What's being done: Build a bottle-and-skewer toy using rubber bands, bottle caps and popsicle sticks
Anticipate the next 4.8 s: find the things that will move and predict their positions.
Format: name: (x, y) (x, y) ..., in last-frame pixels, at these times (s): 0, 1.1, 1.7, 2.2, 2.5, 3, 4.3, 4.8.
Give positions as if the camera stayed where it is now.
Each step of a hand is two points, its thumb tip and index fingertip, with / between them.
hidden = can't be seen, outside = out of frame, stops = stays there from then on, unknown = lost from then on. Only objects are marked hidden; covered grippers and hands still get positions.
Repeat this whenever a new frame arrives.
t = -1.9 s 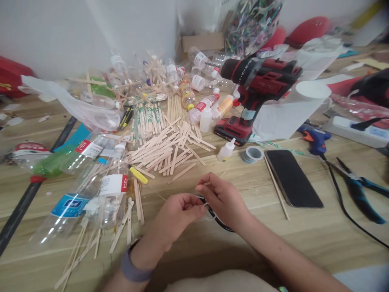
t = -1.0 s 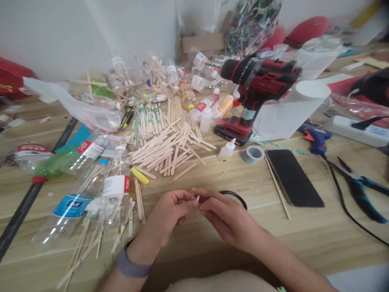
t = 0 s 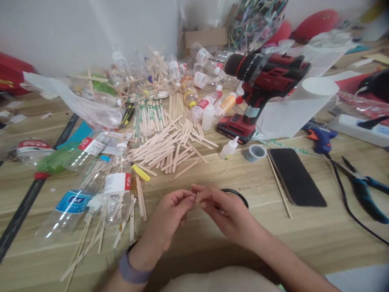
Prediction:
thin tan rubber band: hidden (195, 194) (197, 199) (199, 203) (201, 205) (204, 208) (190, 203) hidden
left hand: (199, 195)/(198, 202) (191, 197)/(195, 203) (198, 198)/(201, 207) (197, 197)/(198, 206) (200, 203)/(200, 213) (202, 213)/(205, 220) (196, 219)/(198, 217) (194, 209)/(197, 215)
right hand: (204, 202)/(199, 206) (206, 195)/(203, 192) (205, 199)/(198, 193) (205, 205)/(204, 211) (209, 205)/(202, 210) (206, 199)/(204, 206) (194, 202)/(199, 210) (188, 193)/(189, 198)

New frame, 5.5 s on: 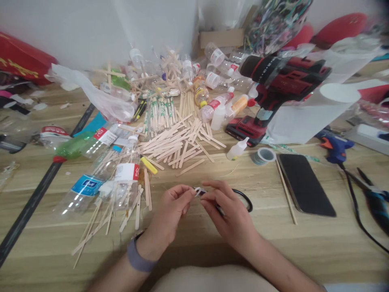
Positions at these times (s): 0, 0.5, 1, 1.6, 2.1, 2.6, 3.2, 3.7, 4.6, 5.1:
small white plastic ring: (198, 192) (197, 195) (196, 200) (197, 202) (199, 212) (191, 215) (195, 211) (194, 202) hidden hidden
left hand: (198, 189)/(194, 198) (193, 196)/(196, 201) (194, 192)/(194, 201) (186, 201)/(188, 202) (198, 207)/(198, 210) (193, 205)/(190, 210) (195, 198)/(190, 202) (190, 191)/(193, 200) (193, 199)/(191, 207) (194, 198)/(191, 208)
right hand: (205, 199)/(201, 205) (207, 199)/(204, 202) (204, 206)/(201, 214) (204, 198)/(201, 205) (199, 196)/(201, 207) (198, 201)/(201, 210) (200, 199)/(200, 207) (203, 200)/(203, 211) (196, 198)/(194, 206) (200, 199)/(195, 203)

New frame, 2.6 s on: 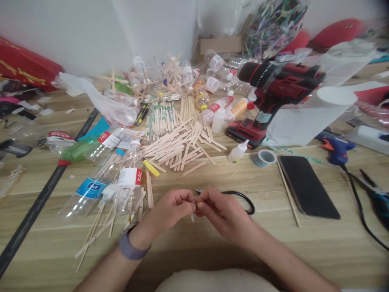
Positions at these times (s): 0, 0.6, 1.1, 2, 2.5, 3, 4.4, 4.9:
small white plastic ring: (193, 217) (197, 213) (196, 204) hidden hidden (191, 216) hidden (194, 201)
left hand: (195, 207)/(192, 212) (197, 199)/(192, 204) (192, 193)/(195, 202) (195, 201)/(193, 209) (196, 200)/(193, 210) unknown
right hand: (200, 203)/(203, 212) (201, 200)/(202, 209) (205, 202)/(205, 212) (197, 200)/(196, 208) (202, 201)/(197, 205) (201, 210)/(197, 218) (198, 196)/(196, 201) (209, 196)/(210, 206)

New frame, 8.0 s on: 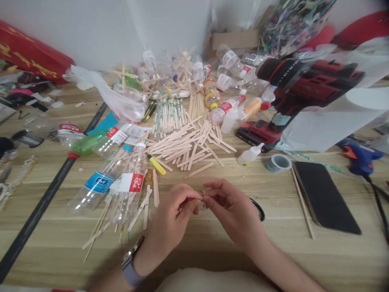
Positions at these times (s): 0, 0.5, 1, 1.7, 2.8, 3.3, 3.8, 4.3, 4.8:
small white plastic ring: (202, 204) (199, 208) (201, 207) (202, 208) (203, 213) (207, 216) (207, 215) hidden hidden
thin tan rubber band: (202, 197) hidden hidden hidden (199, 204) (201, 205) (205, 206) (198, 203) (206, 205)
left hand: (197, 198)/(202, 205) (194, 201)/(204, 202) (200, 198)/(198, 207) (200, 197)/(198, 207) (204, 204)/(205, 212) (204, 207)/(203, 216) (201, 202)/(200, 212) (196, 204)/(201, 208) (199, 203)/(203, 211)
right hand: (204, 195)/(203, 188) (206, 200)/(199, 198) (208, 200)/(208, 196) (211, 200)/(211, 199) (210, 203)/(218, 203) (210, 204)/(219, 201) (211, 203)/(215, 204) (206, 206)/(205, 197) (210, 201)/(207, 212)

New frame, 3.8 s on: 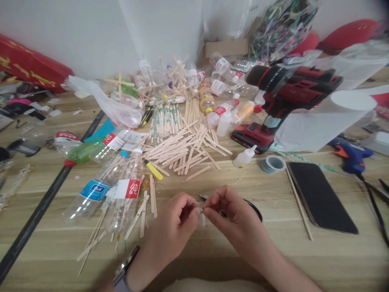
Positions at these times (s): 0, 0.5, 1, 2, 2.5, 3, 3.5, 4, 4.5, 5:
small white plastic ring: (203, 219) hidden hidden hidden hidden hidden (194, 199) (191, 203) (190, 203) (193, 203)
thin tan rubber band: (201, 210) (194, 207) (201, 209) hidden hidden hidden (196, 196) (194, 209) stops
clear bottle with red and white label and white cap: (128, 189) (128, 189) (128, 189) (128, 189) (128, 189) (128, 189) (128, 189) (128, 189) (128, 189) (142, 190)
left hand: (197, 207)/(196, 217) (192, 209)/(197, 212) (195, 208)/(199, 216) (184, 197)/(177, 217) (187, 196)/(185, 215) (186, 198)/(184, 215) (183, 204)/(186, 200) (187, 213)/(177, 227) (186, 213)/(177, 233) (186, 213)/(172, 223)
right hand: (206, 207)/(211, 208) (202, 211)/(200, 201) (205, 205)/(203, 216) (188, 199)/(192, 211) (192, 204)/(185, 208) (191, 207)/(185, 210) (198, 187)/(202, 199) (198, 193)/(200, 205) (193, 196)/(196, 212) (197, 193)/(199, 207)

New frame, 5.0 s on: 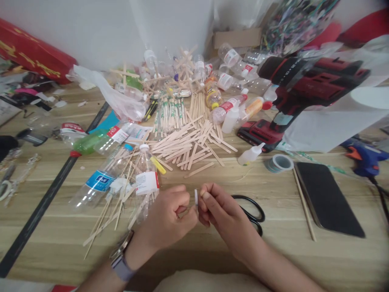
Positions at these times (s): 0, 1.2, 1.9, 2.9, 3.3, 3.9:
thin tan rubber band: (198, 205) (200, 205) hidden (209, 202) (205, 204) (207, 216)
left hand: (189, 207)/(176, 217) (189, 204)/(183, 220) (198, 206)/(196, 229) (193, 207)/(191, 222) (191, 206)/(190, 220) (195, 213)/(193, 227)
right hand: (201, 189)/(203, 203) (202, 188)/(205, 204) (207, 196)/(206, 210) (216, 195)/(214, 201) (211, 209)/(204, 199) (214, 216)/(202, 222)

